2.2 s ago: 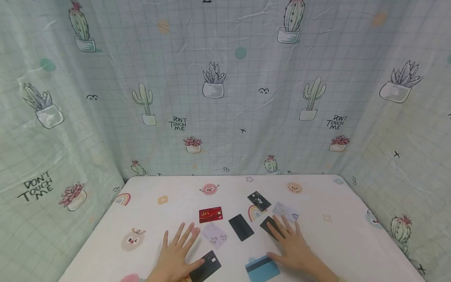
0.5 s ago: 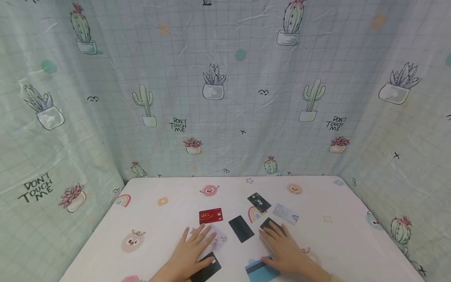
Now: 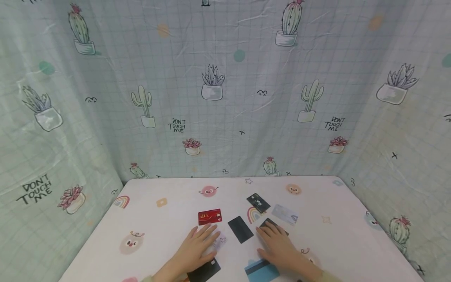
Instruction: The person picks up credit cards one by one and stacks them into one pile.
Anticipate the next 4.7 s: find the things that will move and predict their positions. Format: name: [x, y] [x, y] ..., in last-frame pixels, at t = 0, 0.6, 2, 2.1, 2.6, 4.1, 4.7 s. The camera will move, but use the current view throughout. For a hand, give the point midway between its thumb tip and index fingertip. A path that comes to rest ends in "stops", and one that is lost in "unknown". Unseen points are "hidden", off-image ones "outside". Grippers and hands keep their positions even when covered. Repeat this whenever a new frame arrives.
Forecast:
left hand: [217, 244] [222, 238] [229, 228] [229, 227] [231, 226] [237, 232] [237, 230]
right hand: [256, 240] [252, 236] [245, 233] [245, 233] [242, 233] stops

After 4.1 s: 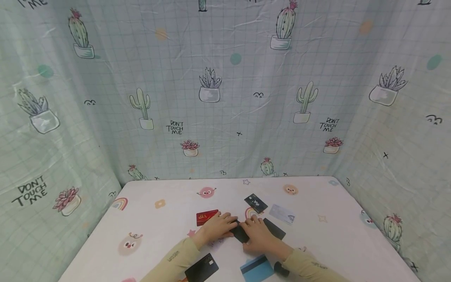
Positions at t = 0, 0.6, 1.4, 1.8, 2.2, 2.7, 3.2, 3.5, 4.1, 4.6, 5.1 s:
plain black card: [240, 232] [239, 231] [240, 229] [241, 228] [241, 227] [241, 225] [240, 221] stops
left hand: [235, 232] [235, 230] [236, 229] [235, 228] [235, 228] [234, 227] [233, 223] stops
right hand: [240, 235] [239, 234] [243, 232] [244, 230] [244, 230] [244, 228] [244, 224] [244, 220] stops

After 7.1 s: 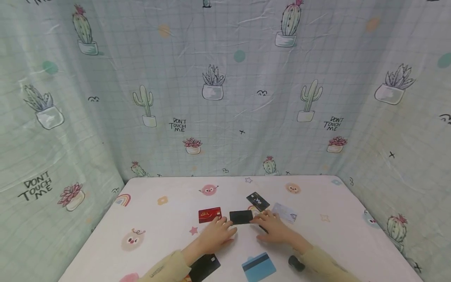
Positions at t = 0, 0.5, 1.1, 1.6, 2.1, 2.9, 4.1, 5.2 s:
left hand: [234, 237] [237, 261] [241, 274] [245, 278] [248, 281] outside stops
right hand: [252, 230] [257, 245] [260, 255] [261, 263] [261, 267] [261, 269] stops

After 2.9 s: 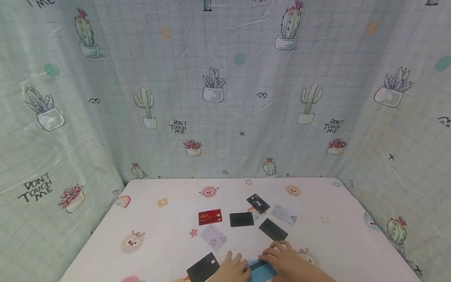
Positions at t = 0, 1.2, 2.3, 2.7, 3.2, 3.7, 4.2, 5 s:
blue card with magnetic stripe: [261, 270] [261, 272] [262, 273] [261, 272] [260, 271] [257, 269] [254, 265] [248, 254]
left hand: outside outside outside [252, 281] [251, 280] [247, 275] [244, 270] [238, 258]
right hand: [261, 271] [262, 272] [262, 275] [261, 274] [261, 272] [259, 269] [257, 265] [253, 255]

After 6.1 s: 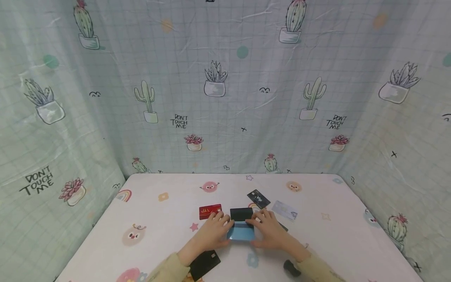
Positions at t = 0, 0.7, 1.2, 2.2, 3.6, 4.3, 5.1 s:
blue card with magnetic stripe: [242, 231] [243, 222] [243, 219] stops
left hand: [231, 233] [233, 224] [234, 220] stops
right hand: [246, 232] [248, 224] [249, 220] [249, 216] stops

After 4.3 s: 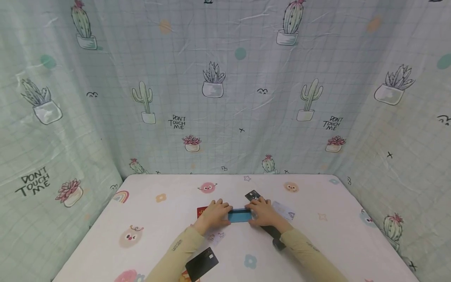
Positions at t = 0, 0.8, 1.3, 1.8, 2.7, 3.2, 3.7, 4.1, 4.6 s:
left hand: [230, 217] [230, 218] [231, 217] [229, 218] [224, 225] [216, 233] [208, 235] [203, 233] [200, 233]
right hand: [246, 215] [246, 216] [246, 216] [247, 217] [246, 223] [242, 228] [232, 232] [227, 232] [221, 234]

